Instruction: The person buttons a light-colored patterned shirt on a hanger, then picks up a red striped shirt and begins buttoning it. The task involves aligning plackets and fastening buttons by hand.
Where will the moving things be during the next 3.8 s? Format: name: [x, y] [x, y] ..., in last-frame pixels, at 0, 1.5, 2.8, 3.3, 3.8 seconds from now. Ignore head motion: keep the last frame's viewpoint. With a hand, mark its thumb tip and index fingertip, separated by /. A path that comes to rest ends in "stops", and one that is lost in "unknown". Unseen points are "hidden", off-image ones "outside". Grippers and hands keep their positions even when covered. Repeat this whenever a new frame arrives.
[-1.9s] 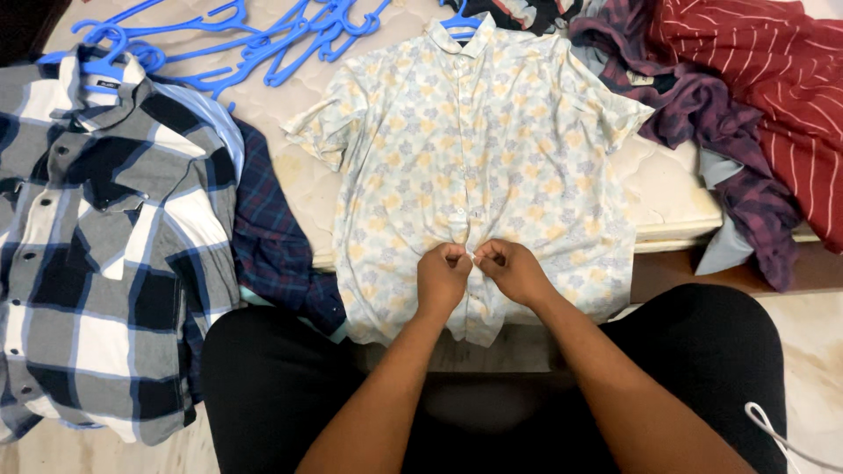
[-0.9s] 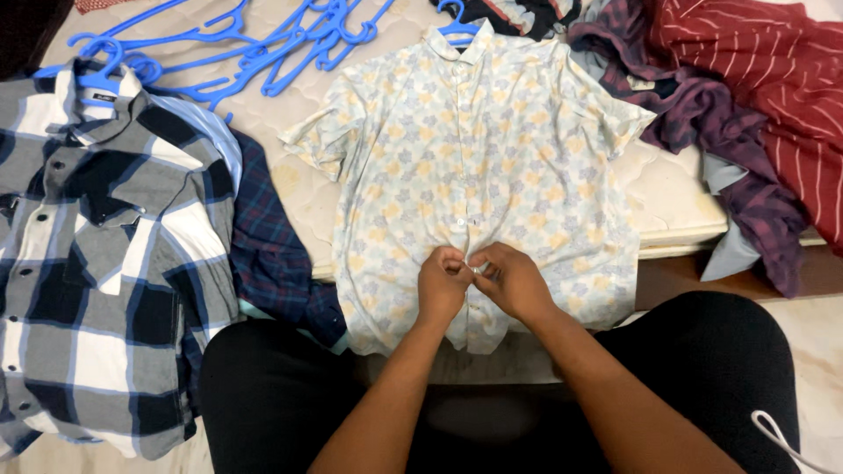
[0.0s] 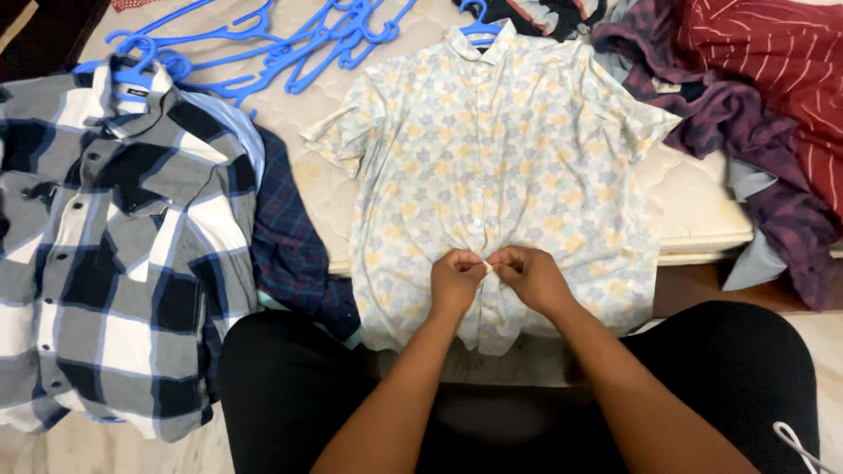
light floral shirt on a blue hanger: [493, 188] [495, 207] [487, 198] stops
left hand: [484, 267]/[479, 264] [356, 265]/[336, 264] [481, 265]/[476, 260] [477, 262]/[474, 261] [485, 263]/[480, 260]
right hand: [496, 268]/[491, 264] [685, 235]/[688, 243] [489, 269]/[494, 253] [491, 261]/[498, 257] [490, 263]/[494, 261]

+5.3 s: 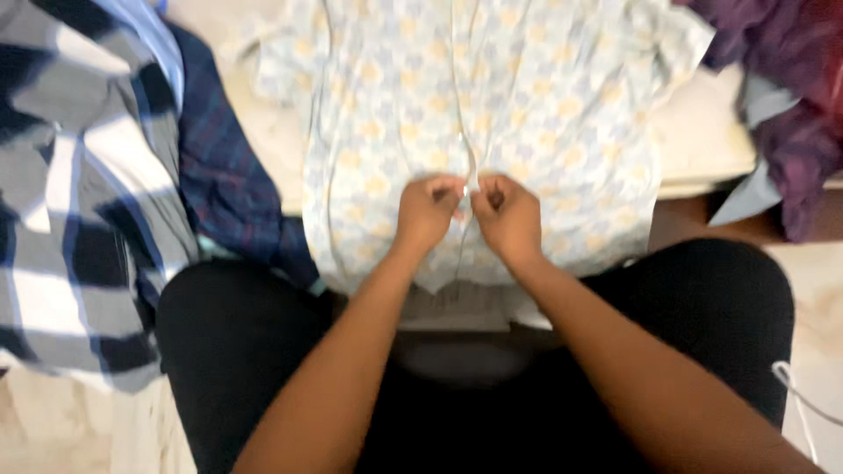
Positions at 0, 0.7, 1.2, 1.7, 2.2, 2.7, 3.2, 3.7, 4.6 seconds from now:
left hand: [458, 189]/[463, 186] [460, 198]/[463, 190] [462, 199]/[464, 194] [454, 192]/[457, 190] [460, 194]/[460, 191] [457, 194]/[458, 192] [457, 199]/[454, 189] [462, 201]/[447, 184] [457, 198]/[445, 186]
right hand: [476, 191]/[479, 192] [471, 202]/[474, 196] [468, 203]/[473, 196] [470, 205]/[471, 193] [469, 201]/[468, 194] [473, 198]/[473, 196] [470, 201]/[468, 200] [472, 200]/[470, 201] [467, 209]/[473, 200]

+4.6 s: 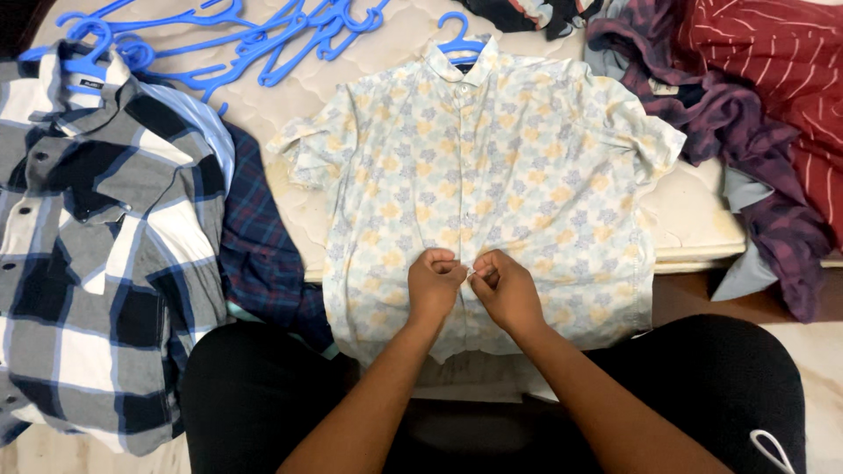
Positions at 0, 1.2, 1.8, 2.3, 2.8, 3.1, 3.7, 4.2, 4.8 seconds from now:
light floral shirt on a blue hanger: [477, 204] [477, 209] [475, 205] [478, 205] [479, 205] [477, 208] [478, 219] [475, 227] [478, 247]
left hand: [463, 267]/[453, 257] [468, 272]/[461, 264] [466, 269]/[460, 261] [466, 269]/[461, 261] [469, 269]/[462, 260] [467, 268]/[461, 261] [403, 238]/[399, 242] [348, 245]/[331, 239] [418, 274]/[402, 259]
right hand: [472, 278]/[477, 270] [473, 280]/[477, 267] [475, 274]/[481, 268] [473, 278]/[480, 268] [472, 276]/[481, 272] [476, 273]/[481, 271] [554, 232]/[563, 225] [624, 229]/[635, 230] [596, 261]/[603, 253]

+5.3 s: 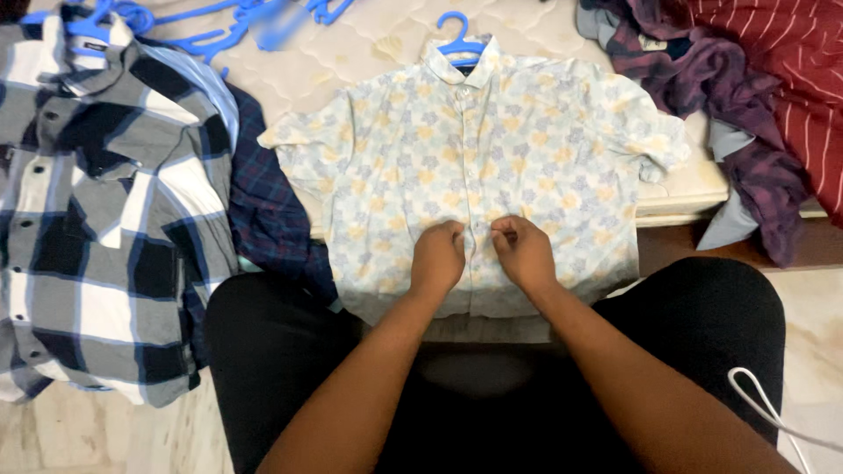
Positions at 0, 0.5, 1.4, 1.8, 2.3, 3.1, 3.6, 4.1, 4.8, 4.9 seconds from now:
left hand: [463, 237]/[461, 227] [467, 239]/[470, 223] [469, 241]/[480, 210] [471, 230]/[474, 214] [465, 230]/[466, 223] [472, 229]/[474, 221] stops
right hand: [491, 231]/[495, 225] [482, 226]/[489, 228] [477, 225]/[486, 208] [480, 220]/[487, 222] [480, 224]/[487, 224] stops

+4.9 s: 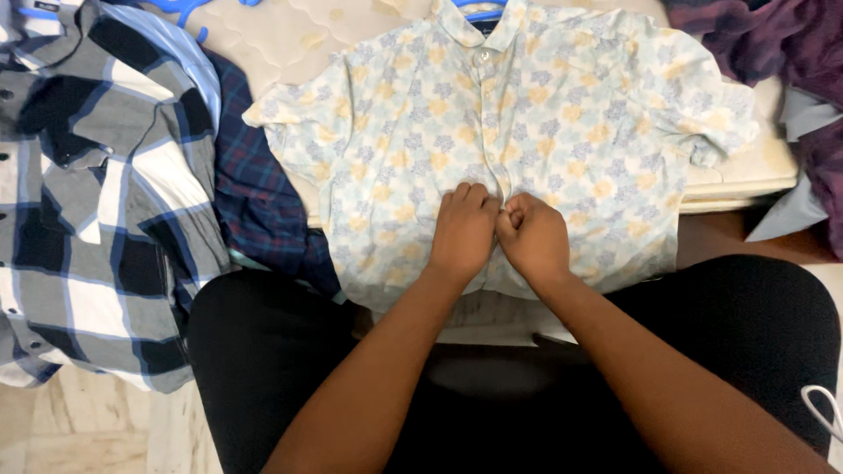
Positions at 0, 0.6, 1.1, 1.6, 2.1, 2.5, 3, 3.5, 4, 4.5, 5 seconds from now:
left hand: [492, 219]/[494, 208] [486, 223]/[484, 223] [491, 218]/[487, 214] [485, 216]/[488, 211] [485, 206]/[484, 200] [487, 208]/[487, 201] [485, 206]/[481, 197] [485, 202]/[485, 199] [478, 201]/[481, 202] [480, 203]/[483, 204] [488, 209]/[480, 202]
right hand: [503, 216]/[508, 220] [499, 211]/[508, 221] [497, 208]/[501, 216] [497, 213]/[499, 217] [495, 214]/[503, 212] [498, 212]/[503, 208] [495, 216]/[504, 205] [496, 221]/[506, 213] [494, 217]/[497, 207] [503, 215]/[504, 210] [488, 219]/[488, 212]

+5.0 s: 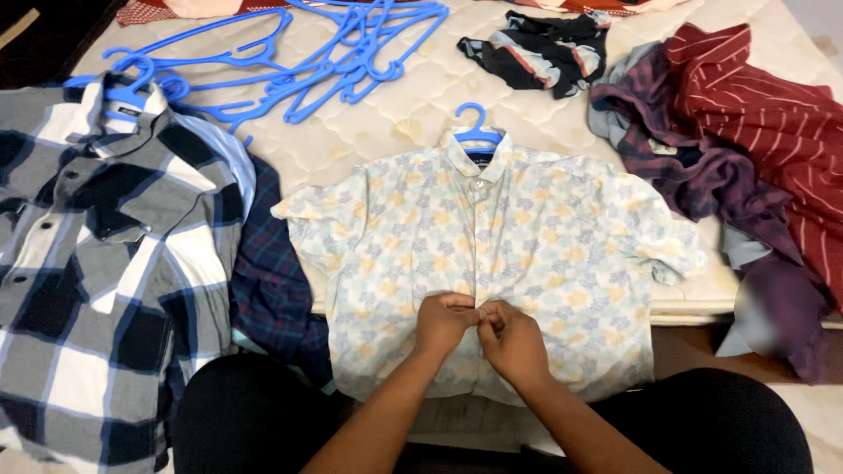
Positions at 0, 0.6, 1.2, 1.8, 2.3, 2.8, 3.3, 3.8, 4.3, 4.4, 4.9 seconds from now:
light floral shirt on a blue hanger: [482, 290] [485, 285] [484, 290] [470, 304] [483, 345] [477, 325] [480, 321] [483, 323] [486, 335] [487, 334] [459, 337]
left hand: [481, 311]/[474, 304] [473, 307]/[472, 301] [481, 309]/[474, 312] [364, 285]/[344, 279] [347, 302]/[344, 297] [433, 325]/[420, 275] [410, 309]/[407, 264] [430, 309]/[414, 270] [454, 329]/[448, 280] [454, 328]/[450, 278] [478, 284]/[447, 265]
right hand: [481, 320]/[482, 314] [480, 314]/[489, 311] [489, 304]/[490, 314] [591, 286]/[634, 279] [686, 319]/[715, 330] [581, 280]/[624, 240] [579, 273]/[607, 248] [646, 250]/[648, 246] [576, 275]/[601, 253] [572, 275]/[594, 255] [504, 286]/[515, 274]

